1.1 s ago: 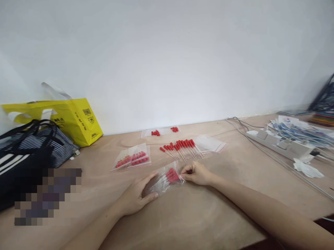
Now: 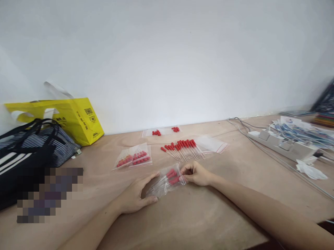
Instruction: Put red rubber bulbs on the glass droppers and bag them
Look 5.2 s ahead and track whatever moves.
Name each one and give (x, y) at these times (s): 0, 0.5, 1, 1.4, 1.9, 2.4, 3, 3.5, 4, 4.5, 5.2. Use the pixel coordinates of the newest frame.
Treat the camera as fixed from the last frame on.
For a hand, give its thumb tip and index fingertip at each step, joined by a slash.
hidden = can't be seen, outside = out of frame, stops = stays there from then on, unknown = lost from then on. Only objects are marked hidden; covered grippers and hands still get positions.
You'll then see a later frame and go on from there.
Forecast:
clear zip bag: (165, 181) (167, 181) (167, 181) (167, 183) (168, 179) (168, 178) (168, 178) (171, 181) (172, 174) (170, 170) (167, 168)
glass dropper with red bulb: (169, 153) (169, 153) (169, 153) (165, 153) (195, 157) (188, 167) (177, 183) (173, 188) hidden hidden hidden
right hand: (179, 180)/(179, 179) (177, 178)/(178, 178) (174, 155)/(174, 155) (162, 151)/(162, 150) (196, 147)/(197, 149) (190, 162)/(192, 162) (184, 181)/(181, 180) (189, 175)/(189, 176) (188, 181)/(185, 176) (183, 181)/(181, 179) (180, 176)/(181, 176)

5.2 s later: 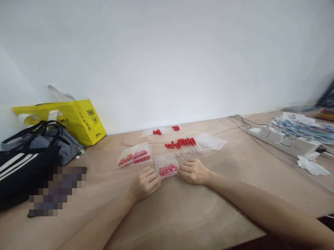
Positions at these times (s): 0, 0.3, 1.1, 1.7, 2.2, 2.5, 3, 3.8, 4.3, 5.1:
clear zip bag: (167, 166) (166, 165) (166, 165) (167, 164) (165, 161) (161, 157) (146, 150) stops
clear zip bag: (212, 141) (212, 141) (212, 141) (212, 141) (212, 141) (212, 141) (210, 141) (165, 165) (167, 175) (164, 175)
left hand: (161, 179)/(164, 180) (168, 176)/(171, 177) (164, 177)/(168, 175) (158, 176)/(162, 176) (159, 173)/(164, 171) (154, 159)/(157, 159) (142, 149)/(144, 150) (151, 168)/(154, 166) (166, 183)/(169, 168) (163, 189)/(163, 165)
right hand: (179, 173)/(181, 174) (177, 174)/(178, 175) (175, 173)/(176, 176) (172, 172)/(172, 173) (168, 170)/(168, 171) (187, 159)/(185, 157) (208, 147)/(212, 146) (182, 170)/(179, 172) (180, 173)/(179, 172) (184, 202)/(169, 181)

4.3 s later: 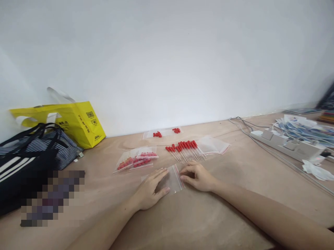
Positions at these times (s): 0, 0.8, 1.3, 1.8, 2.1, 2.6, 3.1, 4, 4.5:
glass dropper with red bulb: hidden (172, 154) (171, 152) (173, 146) (193, 158) (181, 172) (171, 186) stops
left hand: (167, 189)/(170, 172) (164, 195)/(164, 169) (164, 194)/(164, 171) (164, 194)/(164, 171) (167, 193)/(167, 171) (169, 194)/(169, 171) (170, 194)/(169, 170) (164, 199)/(164, 175) (163, 199)/(164, 175)
right hand: (182, 178)/(180, 177) (187, 209)/(170, 186) (172, 152)/(173, 153) (172, 146)/(173, 148) (192, 154)/(197, 140) (184, 164)/(185, 164) (181, 182)/(183, 185) (172, 150)/(171, 149) (175, 145)/(175, 144)

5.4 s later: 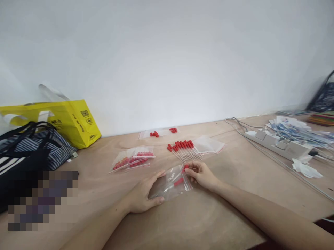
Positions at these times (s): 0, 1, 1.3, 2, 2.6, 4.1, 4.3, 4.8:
glass dropper with red bulb: (180, 174) (168, 184) (168, 185) (168, 184) hidden hidden hidden hidden
glass dropper with red bulb: hidden hidden (174, 151) (196, 164) (177, 184) (170, 188) stops
glass dropper with red bulb: hidden hidden hidden hidden hidden (182, 147) (185, 149) (194, 167)
right hand: (184, 171)/(184, 169) (179, 154)/(178, 156) (171, 153)/(172, 152) (195, 160)/(198, 152) (186, 183)/(186, 180) (176, 142)/(177, 142) (183, 135)/(184, 138) (202, 153)/(202, 159)

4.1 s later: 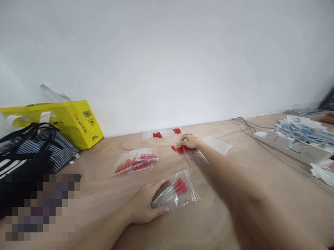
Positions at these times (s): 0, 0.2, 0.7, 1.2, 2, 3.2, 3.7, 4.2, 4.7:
glass dropper with red bulb: (187, 149) (190, 150) (201, 171) (204, 169) (182, 190) hidden hidden hidden hidden
glass dropper with red bulb: hidden hidden (179, 154) (179, 154) (179, 154) (178, 150) (205, 166) (196, 177) (185, 189)
left hand: (165, 211)/(168, 179) (166, 210)/(169, 180) (166, 207)/(169, 178) (167, 207)/(169, 178) (167, 205)/(169, 178) (166, 209)/(168, 179) (168, 203)/(169, 177) stops
right hand: (180, 143)/(181, 143) (187, 136)/(189, 140) (209, 157)/(209, 162) (213, 156)/(212, 160) (191, 192)/(191, 184) (172, 142)/(173, 142) (210, 150)/(210, 151) (202, 163)/(204, 165) (194, 185)/(192, 180)

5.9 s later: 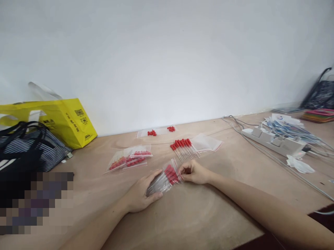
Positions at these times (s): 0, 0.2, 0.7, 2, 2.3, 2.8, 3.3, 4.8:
clear zip bag: (165, 178) (165, 177) (165, 176) (167, 168) (166, 166) (166, 160) stops
left hand: (160, 193)/(163, 171) (160, 192)/(161, 170) (158, 189)/(158, 170) (160, 184)/(164, 170) (160, 181)/(162, 179) (156, 173)/(158, 175) (169, 171)/(170, 172) (155, 172)/(160, 172)
right hand: (178, 180)/(179, 180) (176, 177)/(179, 176) (176, 175)/(178, 175) (181, 173)/(180, 172) (181, 171)/(181, 171) (179, 169)/(180, 170) (177, 169)/(178, 171) (172, 168)/(173, 170)

